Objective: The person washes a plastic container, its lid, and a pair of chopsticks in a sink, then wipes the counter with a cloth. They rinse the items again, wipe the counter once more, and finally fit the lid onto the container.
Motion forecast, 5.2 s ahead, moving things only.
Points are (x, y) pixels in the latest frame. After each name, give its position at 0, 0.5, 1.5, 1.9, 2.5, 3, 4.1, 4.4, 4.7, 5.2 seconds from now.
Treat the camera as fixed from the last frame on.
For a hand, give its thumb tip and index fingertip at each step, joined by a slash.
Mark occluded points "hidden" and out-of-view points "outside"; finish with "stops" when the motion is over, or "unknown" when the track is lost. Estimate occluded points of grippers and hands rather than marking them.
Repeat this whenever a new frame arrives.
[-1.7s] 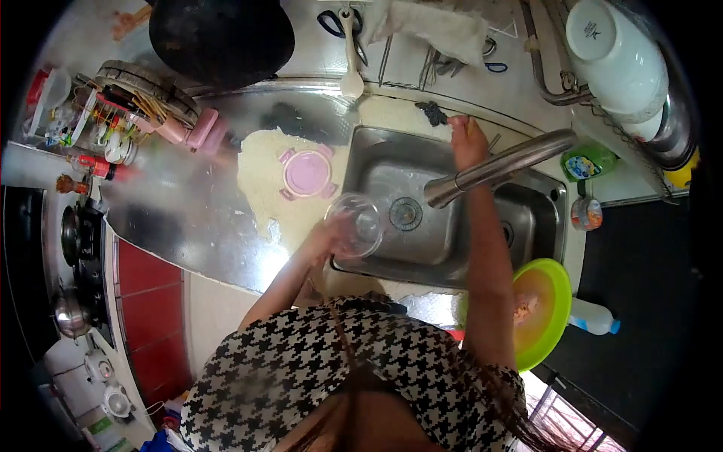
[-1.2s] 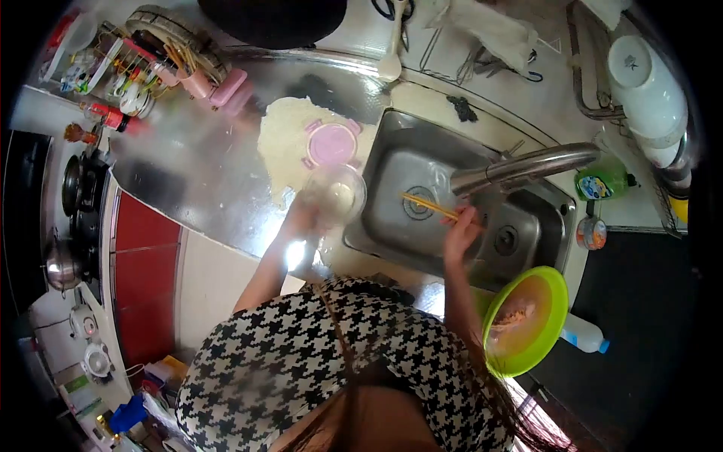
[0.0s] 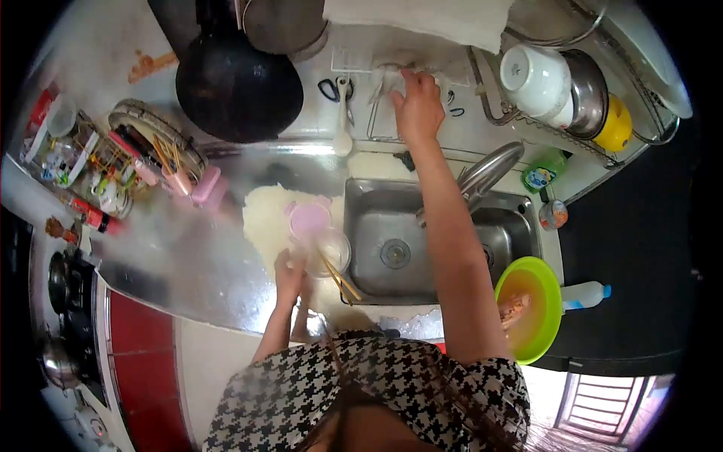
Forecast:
pair of wooden chopsticks: (339, 277) (339, 277) (339, 277) (339, 277) (339, 277) (339, 277) (339, 277) (339, 277) (352, 273) (383, 228)
white dishcloth: (398, 81) (406, 86) (384, 206) (388, 220) (383, 225) (386, 230) (383, 236) (399, 246) (408, 243) (458, 213)
left hand: (300, 260)/(288, 249) (317, 195)/(326, 183) (398, 195)/(399, 192) (395, 200)/(403, 200) (393, 206)/(396, 203) (389, 206)/(394, 206) (386, 215)/(396, 218) (341, 230)/(342, 212) (346, 282)/(357, 263) (371, 216)/(378, 216)
right hand: (399, 93)/(407, 76) (422, 86)/(425, 84) (576, 158)/(571, 158) (577, 144)/(573, 142) (570, 173)/(566, 171) (462, 216)/(457, 218) (404, 209)/(380, 211) (412, 227)/(407, 225) (412, 224)/(406, 224) (453, 173)/(460, 169)

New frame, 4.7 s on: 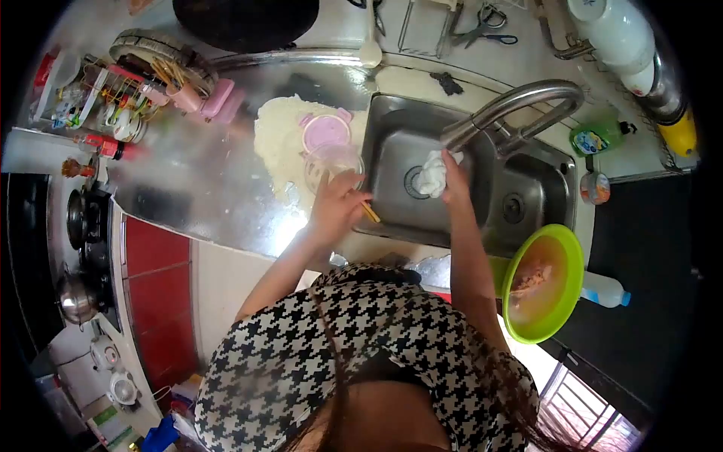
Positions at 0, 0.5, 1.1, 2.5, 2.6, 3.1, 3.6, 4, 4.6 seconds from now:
pair of wooden chopsticks: (359, 201) (404, 153) (438, 138) (420, 111) (424, 116) (431, 147) (437, 182) (421, 137) (438, 120)
white dishcloth: (435, 174) (497, 151) (460, 160) (447, 177) (443, 182) (449, 161) (455, 152) (433, 152) (445, 178)
left hand: (353, 210)/(368, 190) (388, 137)/(398, 137) (445, 142)/(447, 138) (422, 109)/(429, 115) (432, 132)/(437, 136) (439, 174)/(440, 184) (427, 199)/(432, 206) (431, 151)/(440, 154) (448, 136)/(452, 136)
right hand: (442, 154)/(435, 152) (497, 106)/(506, 104) (462, 144)/(461, 134) (451, 163)/(454, 157) (443, 170)/(445, 165) (439, 157)/(443, 146) (457, 130)/(456, 126) (431, 158)/(433, 153) (442, 161)/(448, 150)

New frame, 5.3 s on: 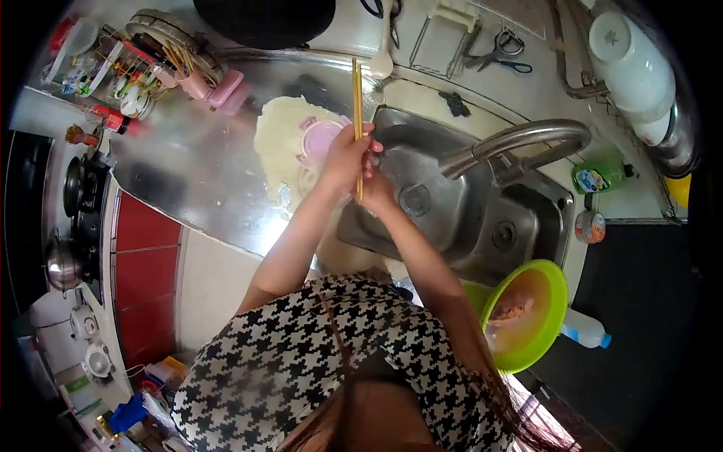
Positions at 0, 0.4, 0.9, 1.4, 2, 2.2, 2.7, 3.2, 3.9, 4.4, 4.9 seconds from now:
clear plastic container: (322, 181) (398, 181) (422, 172) (439, 184) (420, 191) (421, 186) (424, 181) (427, 186) (427, 188) (426, 186) (431, 180)
pair of wooden chopsticks: (358, 128) (278, 145) (292, 179) stops
white dishcloth: (423, 207) (416, 211) (445, 209) (440, 203) (427, 175) (425, 184) (422, 201) (430, 176) (426, 195) (441, 184) (428, 207)
left hand: (368, 138)/(373, 129) (285, 172)/(277, 153) (390, 180)/(374, 157) (427, 191)/(424, 161) (425, 189)/(432, 158) (424, 184)/(428, 156) (421, 180)/(422, 154) (423, 189)/(428, 171) (434, 189)/(435, 173) (415, 190)/(419, 162) (417, 183)/(423, 153)
right hand: (347, 176)/(359, 155) (418, 184)/(423, 175) (445, 176)/(454, 168) (458, 182)/(455, 179) (423, 178)/(425, 170) (428, 179)/(428, 170) (426, 188)/(422, 185) (436, 188)/(431, 181) (426, 175)/(425, 168) (452, 174)/(456, 176) (424, 182)/(424, 181)

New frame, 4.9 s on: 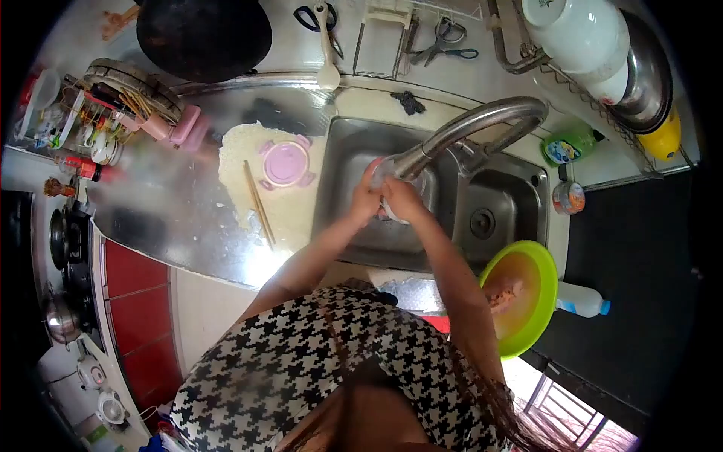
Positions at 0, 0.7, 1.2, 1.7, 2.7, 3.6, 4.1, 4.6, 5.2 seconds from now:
clear plastic container: (393, 183) (392, 185) (385, 194) (380, 178) (386, 174) (398, 173) (403, 191) (392, 167) (381, 175)
white dishcloth: (393, 210) (411, 192) (418, 193) (406, 198) (394, 204) (411, 201) (420, 199) (415, 177) (399, 199)
left hand: (378, 189)/(379, 158) (382, 205)/(386, 196) (373, 202)/(376, 201) (376, 182)/(380, 177) (372, 173)/(363, 156) (390, 185)/(397, 185) (374, 178)/(385, 179) (391, 173)/(394, 166) (377, 166)/(380, 170)
right hand: (385, 186)/(385, 185) (405, 192)/(418, 185) (399, 166)/(395, 161) (423, 169)/(404, 163) (397, 185)/(404, 173) (397, 164)/(397, 150) (431, 168)/(410, 168) (386, 184)/(404, 172) (416, 171)/(404, 169)

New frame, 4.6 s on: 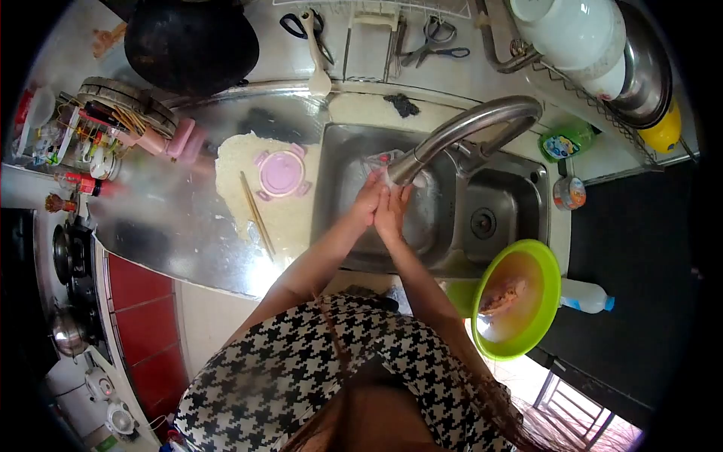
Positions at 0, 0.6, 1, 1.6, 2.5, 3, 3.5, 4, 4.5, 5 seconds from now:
clear plastic container: (387, 172) (377, 181) (371, 183) (387, 189) (385, 195) (388, 201) (384, 198) (382, 194) (383, 194) (379, 202)
white dishcloth: (411, 181) (397, 203) (402, 210) (397, 205) (387, 214) (383, 201) (380, 183) (375, 186) (381, 203) (380, 217)
left hand: (387, 178)/(390, 171) (371, 172)/(375, 176) (374, 204)/(376, 203) (374, 217)/(375, 213) (376, 207)/(366, 179) (376, 211)/(375, 178) (373, 209)/(368, 180) (373, 215)/(365, 183) (374, 207)/(366, 170) (367, 212)/(358, 183)
right hand: (382, 190)/(400, 176) (412, 174)/(401, 172) (416, 184)/(416, 180) (402, 182)/(412, 174) (394, 197)/(397, 178) (388, 181)/(382, 183) (376, 181)/(389, 174) (377, 181)/(385, 175) (380, 202)/(380, 190) (370, 198)/(374, 187)

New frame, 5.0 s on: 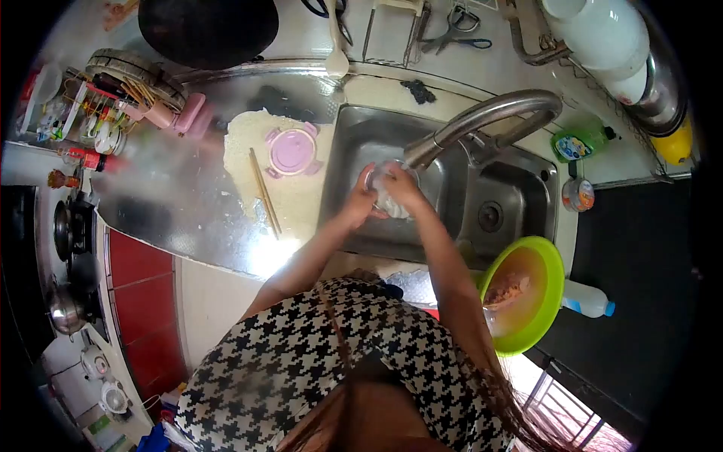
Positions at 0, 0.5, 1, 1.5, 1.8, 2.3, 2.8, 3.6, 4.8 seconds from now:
clear plastic container: (392, 186) (381, 187) (328, 207) (304, 191) (304, 189) (302, 165) stops
pink container lid: (293, 150) (293, 150) (293, 150) (307, 154) (327, 145) (400, 167) (401, 172) (404, 161) (400, 174)
white dishcloth: (391, 201) (446, 173) (398, 185) (355, 195) (353, 191) (409, 209) (430, 217) (399, 178) hidden
left hand: (379, 196)/(371, 166) (368, 201)/(363, 176) (316, 232)/(310, 201) (296, 213)/(283, 186) (296, 211)/(287, 185) (302, 181)/(293, 174) (393, 177)/(394, 164) (389, 156)/(410, 154) (386, 163)/(393, 160)
right hand: (382, 181)/(386, 171) (437, 164)/(445, 164) (318, 161)/(342, 158) (336, 162)/(338, 165) (348, 156)/(347, 160) (423, 186)/(418, 186) (436, 189)/(431, 190) (404, 149)/(412, 141) (416, 162)/(427, 155)

